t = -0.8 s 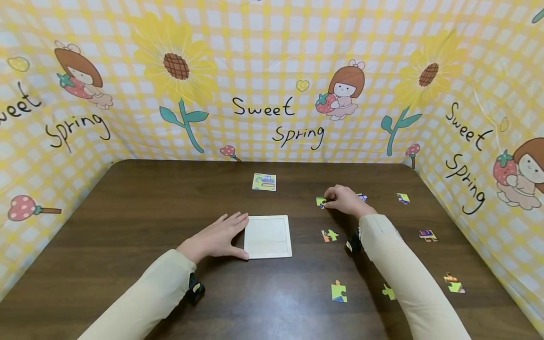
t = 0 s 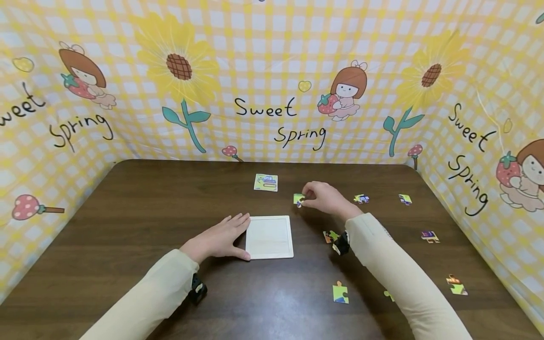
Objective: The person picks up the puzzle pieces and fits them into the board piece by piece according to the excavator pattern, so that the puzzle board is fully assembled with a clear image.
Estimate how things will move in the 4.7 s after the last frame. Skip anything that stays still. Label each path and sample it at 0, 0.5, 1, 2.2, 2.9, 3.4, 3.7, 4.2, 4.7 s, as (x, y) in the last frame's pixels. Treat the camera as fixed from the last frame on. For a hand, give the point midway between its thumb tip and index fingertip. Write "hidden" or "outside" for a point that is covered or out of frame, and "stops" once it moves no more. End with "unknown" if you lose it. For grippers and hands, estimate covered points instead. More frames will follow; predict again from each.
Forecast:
green corner puzzle piece with excavator arm: (299, 199) (264, 223) (256, 226) stops
puzzle piece with blue excavator cab: (361, 198) (361, 198) (361, 198) (361, 198) (361, 198) (361, 198) (361, 199) (360, 199) (340, 190)
right hand: (293, 200) (261, 219) (253, 223) (251, 224) (298, 194) (343, 188) (353, 196) (352, 200) (334, 192)

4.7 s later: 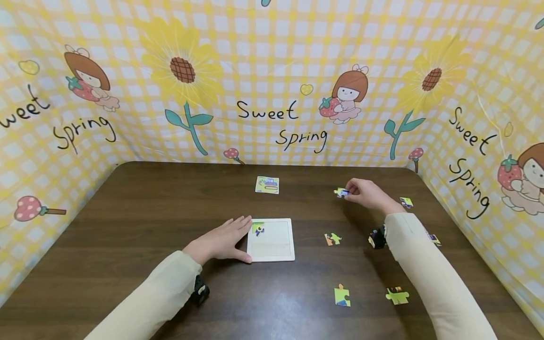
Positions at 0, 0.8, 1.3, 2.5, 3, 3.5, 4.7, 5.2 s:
puzzle piece with blue excavator cab: (342, 193) (279, 217) (272, 226) stops
right hand: (336, 194) (275, 217) (265, 226) (262, 229) (280, 212) (339, 190) (394, 202) (393, 207)

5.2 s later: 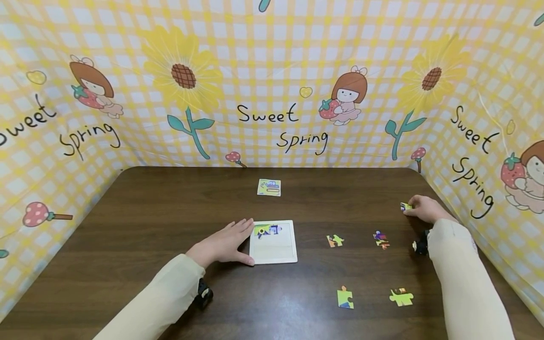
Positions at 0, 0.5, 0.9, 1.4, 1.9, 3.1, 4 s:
green corner puzzle piece with blue window: (406, 207) (397, 204) (368, 196) (323, 202) (292, 220) (286, 229) (284, 228)
right hand: (396, 208) (385, 204) (357, 197) (313, 205) (283, 222) (273, 233) (314, 235)

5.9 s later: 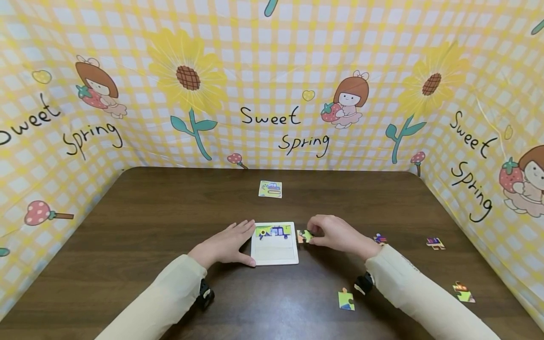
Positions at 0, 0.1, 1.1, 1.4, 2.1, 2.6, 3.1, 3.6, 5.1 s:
green puzzle piece with orange bucket: (304, 237) (296, 239) (263, 243) stops
purple, red and orange puzzle piece: (381, 239) (381, 239) (381, 239) (381, 239) (381, 239) (381, 239) (381, 239) (381, 239) (343, 225)
right hand: (300, 237) (293, 237) (261, 242) (260, 243) (255, 244) (272, 234) (321, 225) (364, 233) (338, 228)

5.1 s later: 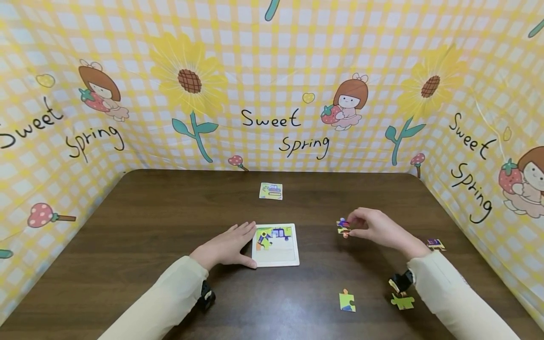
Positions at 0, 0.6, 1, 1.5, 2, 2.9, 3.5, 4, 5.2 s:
purple, red and orange puzzle piece: (343, 227) (293, 244) (277, 245) stops
purple striped puzzle piece with green edge: (435, 244) (435, 244) (435, 244) (435, 244) (435, 244) (435, 244) (435, 244) (436, 244) (411, 232)
right hand: (339, 229) (289, 243) (273, 244) (270, 243) (267, 245) (334, 222) (404, 227) (427, 244) (403, 234)

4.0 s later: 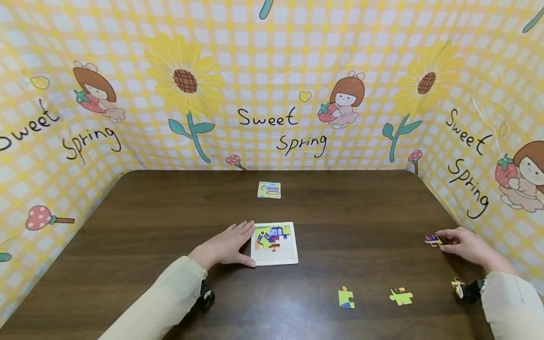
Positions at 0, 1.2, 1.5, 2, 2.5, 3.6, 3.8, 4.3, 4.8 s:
purple striped puzzle piece with green edge: (434, 240) (408, 229) (382, 222) (329, 224) (293, 235) (287, 241) stops
right hand: (425, 240) (401, 230) (376, 223) (324, 224) (290, 234) (277, 245) (277, 245) (287, 246) (315, 271)

